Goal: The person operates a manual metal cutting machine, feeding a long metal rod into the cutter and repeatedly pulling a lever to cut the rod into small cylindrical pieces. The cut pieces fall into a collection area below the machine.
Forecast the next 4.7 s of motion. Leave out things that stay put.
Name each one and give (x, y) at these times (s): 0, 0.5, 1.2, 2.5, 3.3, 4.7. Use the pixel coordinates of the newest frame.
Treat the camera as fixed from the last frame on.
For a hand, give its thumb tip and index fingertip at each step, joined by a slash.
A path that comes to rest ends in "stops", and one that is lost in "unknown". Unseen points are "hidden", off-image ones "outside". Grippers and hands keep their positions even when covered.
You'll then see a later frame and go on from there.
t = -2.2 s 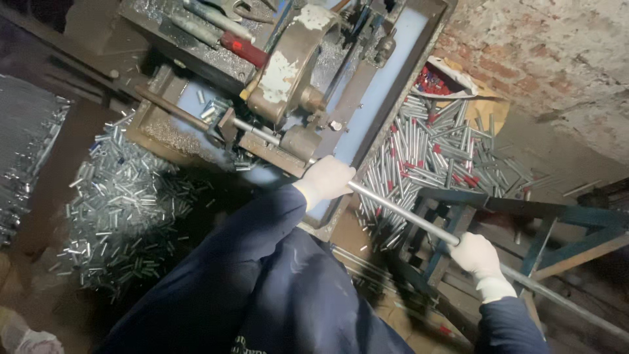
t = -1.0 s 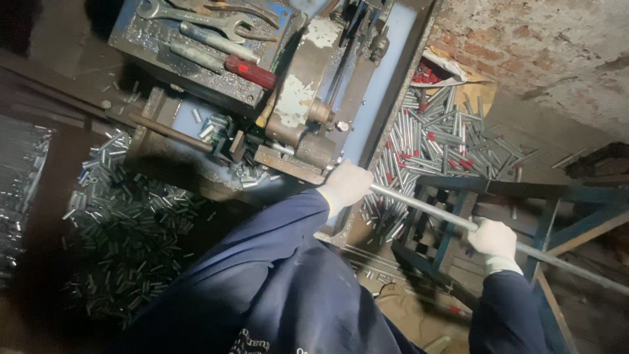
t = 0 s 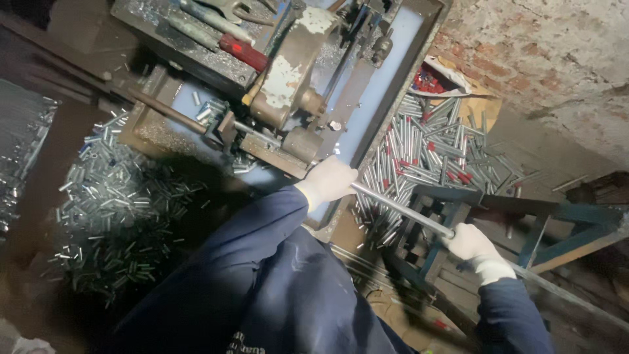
right hand: (441, 238)/(453, 243) (450, 232)/(450, 234) (472, 248)/(482, 238) (459, 245)/(467, 247) (466, 240)/(468, 230) (458, 233)/(459, 232)

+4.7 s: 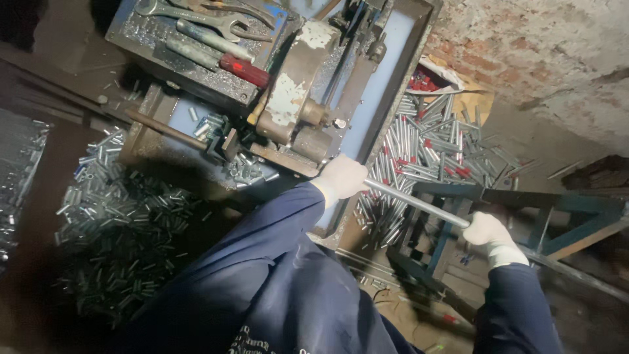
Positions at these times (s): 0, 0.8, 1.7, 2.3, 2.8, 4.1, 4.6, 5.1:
long metal rod: (442, 214) (441, 226) (444, 227) (438, 223) (440, 226) (439, 216) (440, 225) (444, 222)
right hand: (466, 230)/(467, 228) (488, 249)/(499, 252) (481, 235)/(490, 251) (473, 241)/(474, 240) (475, 244)/(481, 247) (483, 241)/(484, 229) (457, 231)/(466, 233) (457, 234)/(467, 236)

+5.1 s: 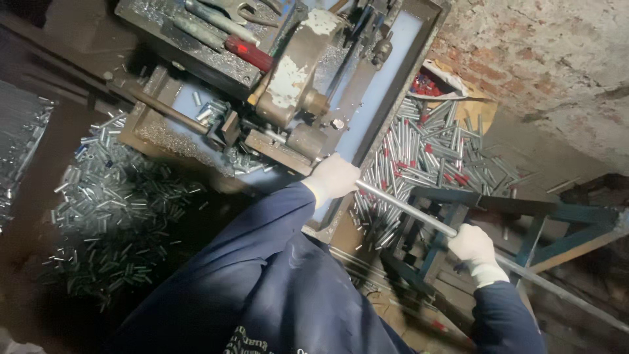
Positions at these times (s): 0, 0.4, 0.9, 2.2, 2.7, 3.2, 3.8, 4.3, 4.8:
right hand: (447, 237)/(458, 239) (456, 231)/(460, 231) (477, 246)/(482, 249) (458, 235)/(470, 245) (464, 235)/(465, 229) (451, 233)/(461, 237) (453, 235)/(457, 238) (458, 224)/(455, 224) (471, 248)/(476, 247)

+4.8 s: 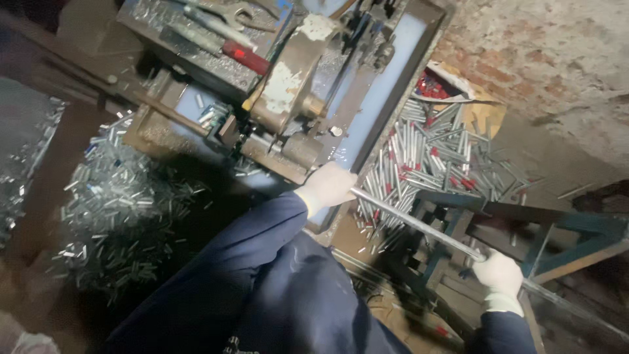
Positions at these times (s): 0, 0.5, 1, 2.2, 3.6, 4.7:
right hand: (475, 258)/(480, 257) (461, 252)/(474, 256) (468, 251)/(474, 255) (453, 253)/(462, 253) (461, 253)/(471, 248) (468, 252)/(478, 258)

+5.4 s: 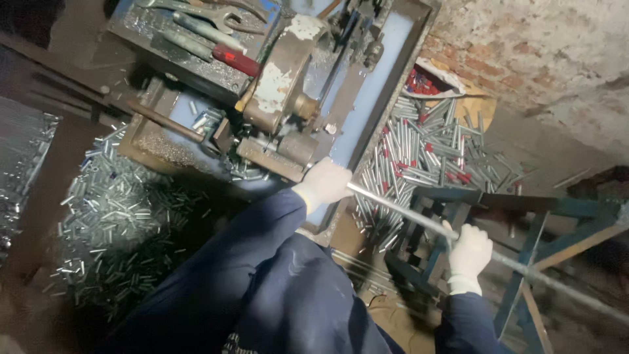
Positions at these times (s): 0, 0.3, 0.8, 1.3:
left hand: (352, 194)/(343, 185) (351, 195)/(344, 188) (356, 191)/(348, 183) (357, 182)/(347, 178)
right hand: (452, 236)/(462, 237) (446, 241)/(456, 246) (460, 236)/(458, 238) (464, 232)/(470, 223)

